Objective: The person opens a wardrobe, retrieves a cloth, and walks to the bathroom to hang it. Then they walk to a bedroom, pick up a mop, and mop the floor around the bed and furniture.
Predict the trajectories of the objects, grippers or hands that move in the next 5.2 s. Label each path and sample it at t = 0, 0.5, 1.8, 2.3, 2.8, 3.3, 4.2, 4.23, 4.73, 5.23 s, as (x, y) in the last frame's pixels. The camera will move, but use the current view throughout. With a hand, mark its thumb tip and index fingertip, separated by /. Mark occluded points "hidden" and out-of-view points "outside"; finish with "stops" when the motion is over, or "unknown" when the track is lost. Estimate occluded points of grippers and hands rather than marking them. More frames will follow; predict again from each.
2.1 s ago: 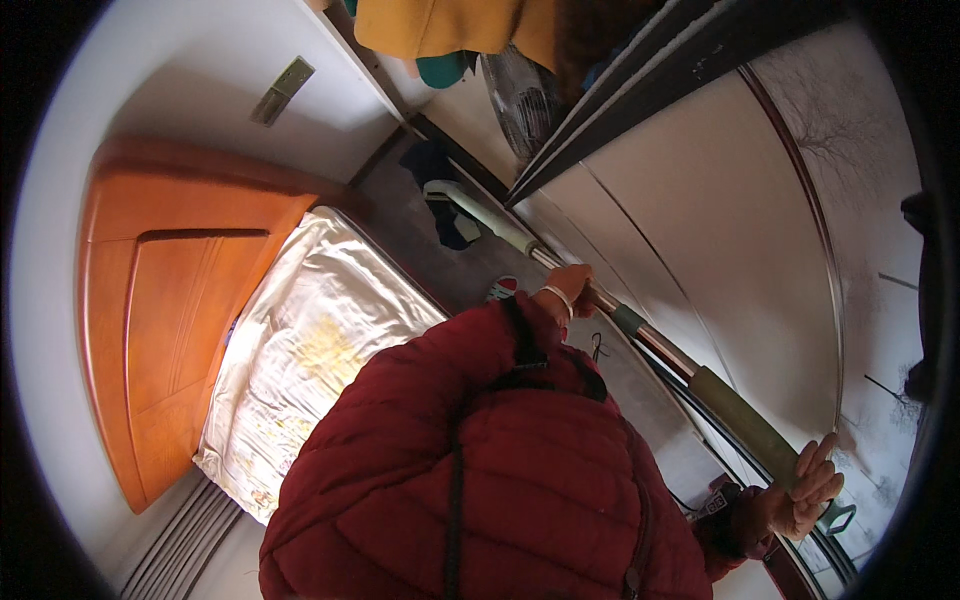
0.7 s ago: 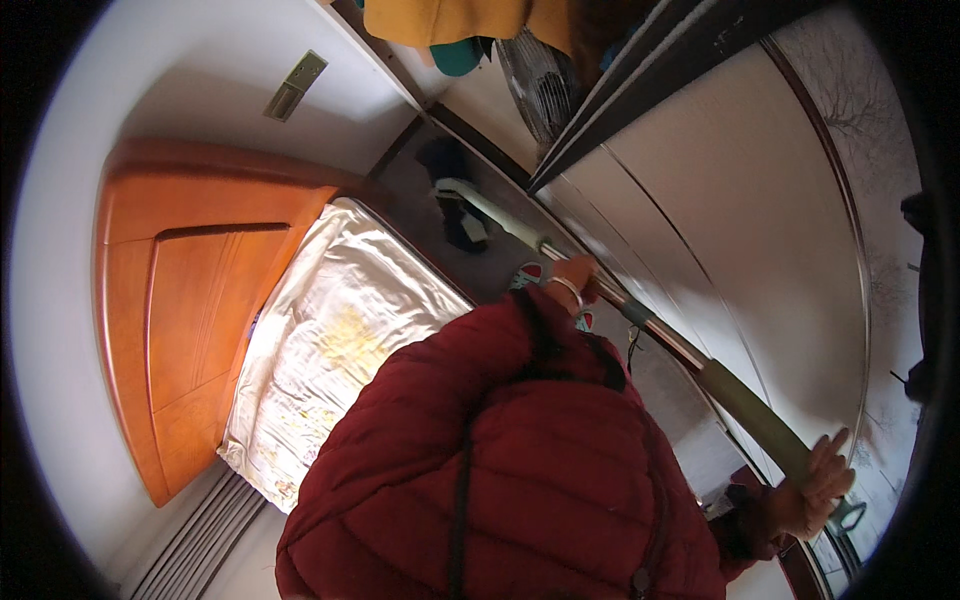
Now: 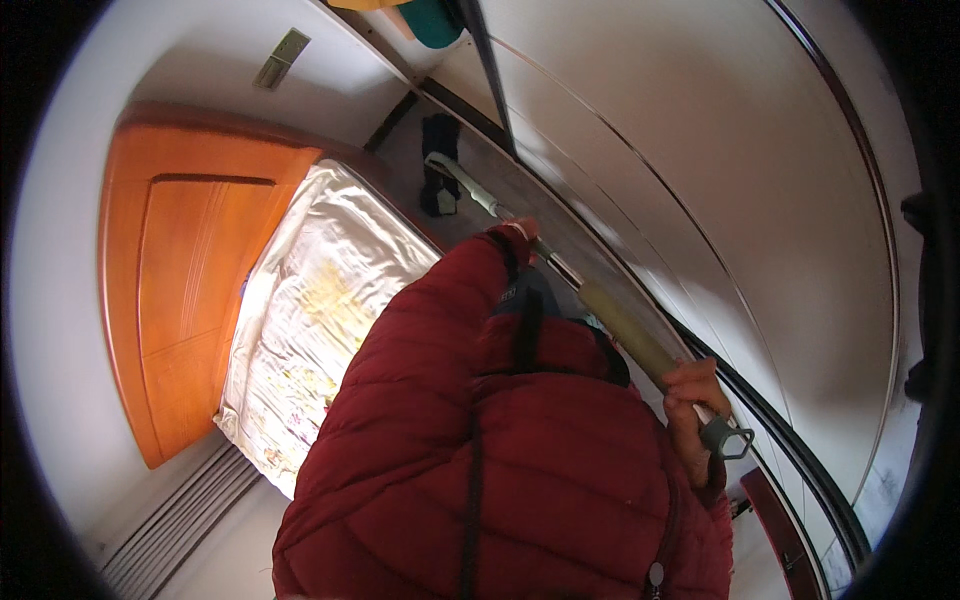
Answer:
green-handled mop with blue cloth: (510, 217) (611, 327) (688, 415) (695, 418) (609, 359) (686, 416) (708, 459) (704, 458) (694, 452) (726, 473)
left hand: (529, 257)/(527, 245) (622, 355)/(620, 347) (667, 402)/(665, 394) (691, 416)/(687, 409) (592, 332)/(589, 327) (682, 409)/(679, 408) (704, 454)/(702, 451) (697, 448)/(694, 445) (678, 435)/(682, 423) (723, 471)/(723, 468)
right hand: (672, 397)/(675, 394) (758, 508)/(763, 504) (764, 541)/(771, 535) (789, 532)/(787, 528) (709, 475)/(716, 465) (744, 502)/(746, 494) (768, 531)/(769, 522) (765, 530)/(767, 522) (755, 528)/(760, 518) (773, 532)/(769, 521)

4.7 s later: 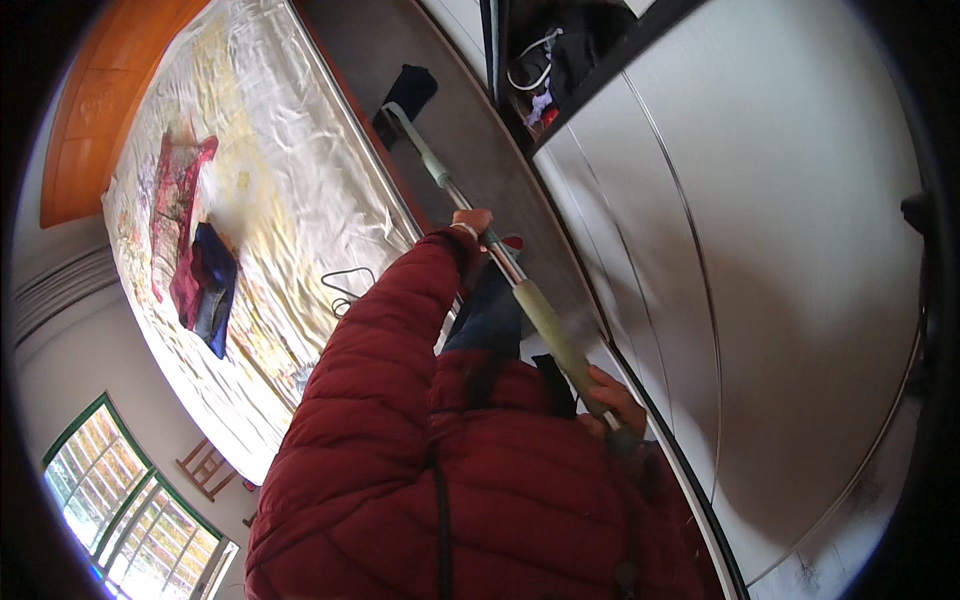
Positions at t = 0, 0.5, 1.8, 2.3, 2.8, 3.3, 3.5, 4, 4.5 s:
green-handled mop with blue cloth: (461, 202) (557, 337) (564, 363) (611, 455) (606, 469) (601, 457) (583, 444) (516, 363) (580, 413)
left hand: (479, 246)/(487, 225) (565, 364)/(566, 356) (570, 355)/(564, 345) (613, 430)/(611, 432) (606, 444)/(602, 445) (611, 454)/(609, 452) (591, 446)/(591, 447) (525, 351)/(523, 348) (596, 415)/(588, 410)
right hand: (586, 420)/(599, 393) (647, 502)/(642, 480) (642, 521)/(650, 512) (648, 564)/(656, 556) (632, 578)/(638, 568) (636, 578)/(645, 566) (616, 566)/(623, 554) (572, 469)/(573, 459) (622, 521)/(629, 508)

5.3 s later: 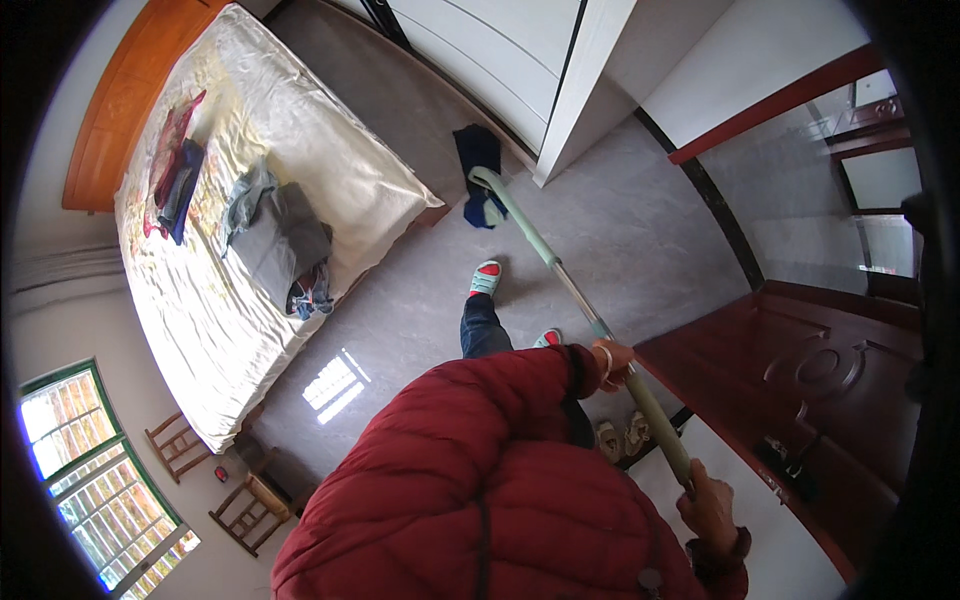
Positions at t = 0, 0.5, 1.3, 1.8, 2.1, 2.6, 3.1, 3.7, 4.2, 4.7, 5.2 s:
green-handled mop with blue cloth: (574, 291) (649, 369) (580, 379) (513, 362) (491, 344) (452, 292) (400, 270) (398, 315) (502, 345) (534, 354) (423, 297)
left hand: (628, 354)/(625, 366) (702, 431)/(692, 450) (644, 407)/(643, 411) (557, 398)/(557, 400) (525, 372)/(523, 376) (474, 316)/(459, 309) (406, 282)/(387, 279) (418, 326)/(415, 334) (542, 342)/(535, 351) (573, 363)/(562, 362) (457, 317)/(433, 309)
right hand: (686, 497)/(696, 465) (747, 567)/(753, 542) (768, 558)/(774, 542) (646, 539)/(651, 526) (607, 500)/(615, 492) (559, 412)/(561, 403) (504, 360)/(504, 355) (542, 359)/(540, 352) (692, 347)/(690, 343) (704, 432)/(703, 418) (555, 386)/(556, 378)

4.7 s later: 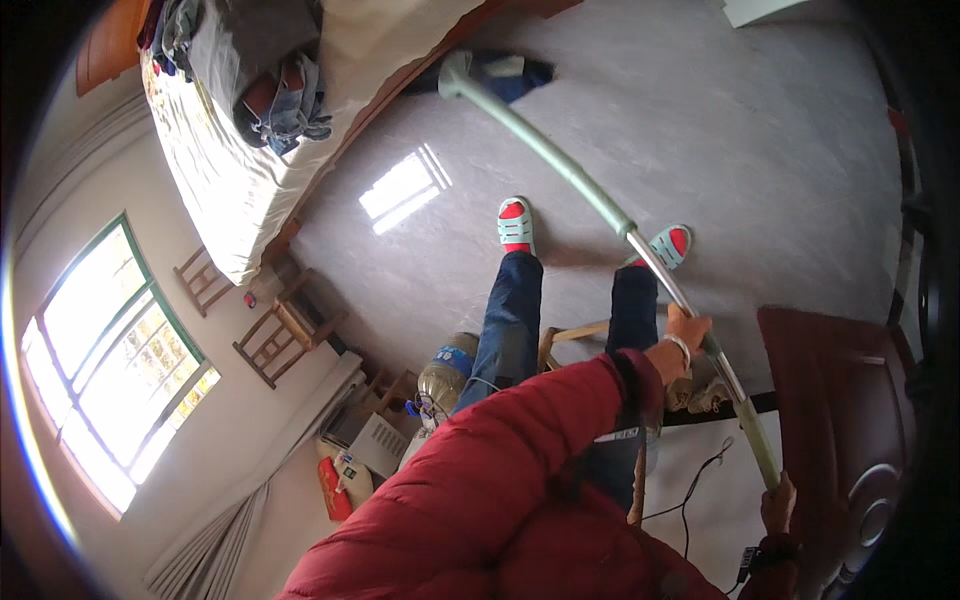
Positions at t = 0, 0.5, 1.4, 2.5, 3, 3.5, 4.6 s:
green-handled mop with blue cloth: (654, 264) (511, 119) (350, 165) (576, 265) (395, 245) (394, 248) (282, 312)
left hand: (708, 320)/(691, 305) (558, 164)/(522, 142) (407, 167)/(403, 160) (699, 331)/(702, 309) (481, 264)/(478, 255) (490, 256)/(483, 230) (336, 285)/(332, 277)
right hand: (772, 493)/(783, 475) (663, 323)/(669, 312) (470, 194)/(470, 189) unknown

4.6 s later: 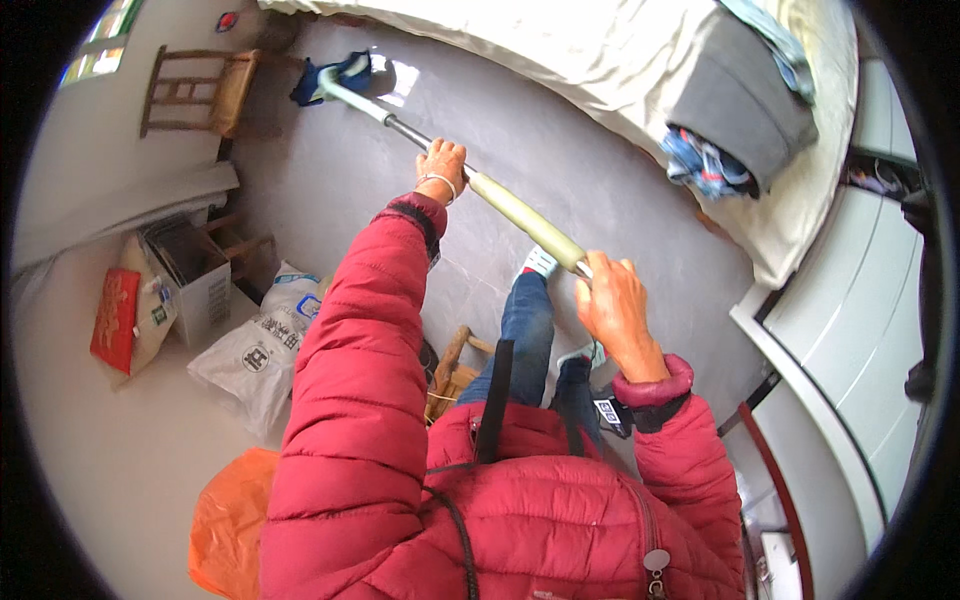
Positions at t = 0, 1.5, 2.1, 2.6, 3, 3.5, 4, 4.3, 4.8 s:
green-handled mop with blue cloth: (411, 135) (605, 287) (277, 183) (356, 164) (391, 95) (340, 92) (234, 152) (200, 161) (209, 106)
left hand: (461, 175)/(465, 163) (668, 335)/(669, 331) (353, 182)/(349, 170) (457, 158)/(450, 143) (517, 69)/(512, 60) (417, 47)/(418, 45) (290, 100)/(286, 101) (260, 97)/(253, 100) (270, 21)/(263, 34)
right hand: (592, 291)/(598, 275) (809, 450)/(812, 446) (421, 216)/(426, 199) (617, 201)/(604, 160) unknown

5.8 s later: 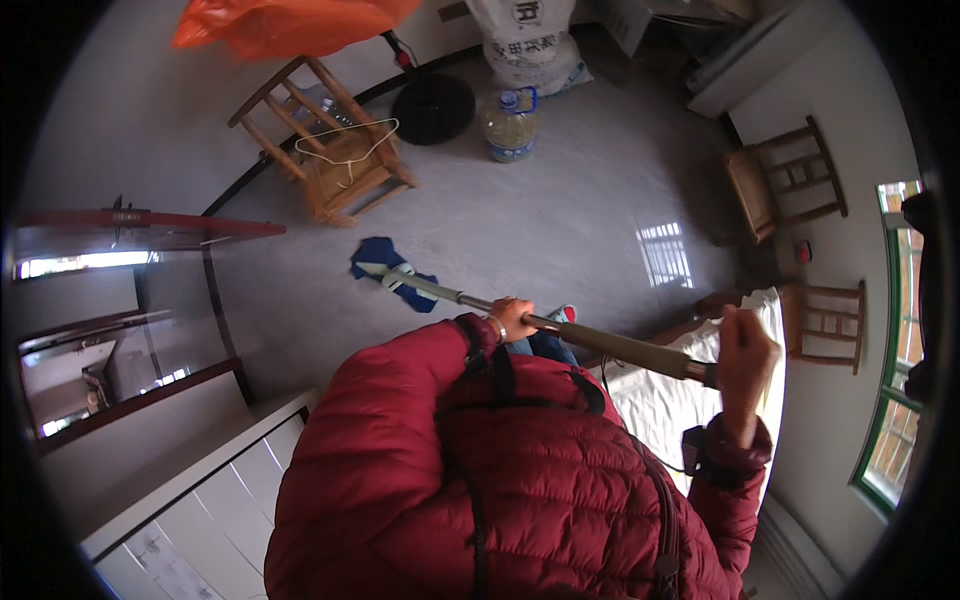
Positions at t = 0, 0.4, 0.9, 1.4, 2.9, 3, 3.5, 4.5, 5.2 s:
green-handled mop with blue cloth: (475, 303) (371, 307) (290, 293) (318, 272) (305, 291) (304, 290) (308, 271) (278, 204) (332, 234)
large plastic jug with blue handle: (509, 126) (509, 126) (509, 126) (509, 126) (613, 127) (636, 134) (660, 143) (619, 112) (619, 112)
left hand: (537, 327)/(529, 319) (435, 312)/(431, 308) (271, 306)/(265, 309) (274, 336)/(268, 344) (254, 338)/(245, 347) (249, 337)/(241, 342) (263, 316)/(244, 311) (348, 222)/(335, 216) (383, 242)/(387, 246)
right hand: (732, 312)/(734, 322) (500, 297)/(508, 299) (611, 158)/(610, 167) (547, 121)/(551, 122) (631, 125)/(633, 128) (654, 139)/(657, 140) (693, 148)/(694, 155) (299, 158)/(283, 139) (537, 62)/(534, 44)

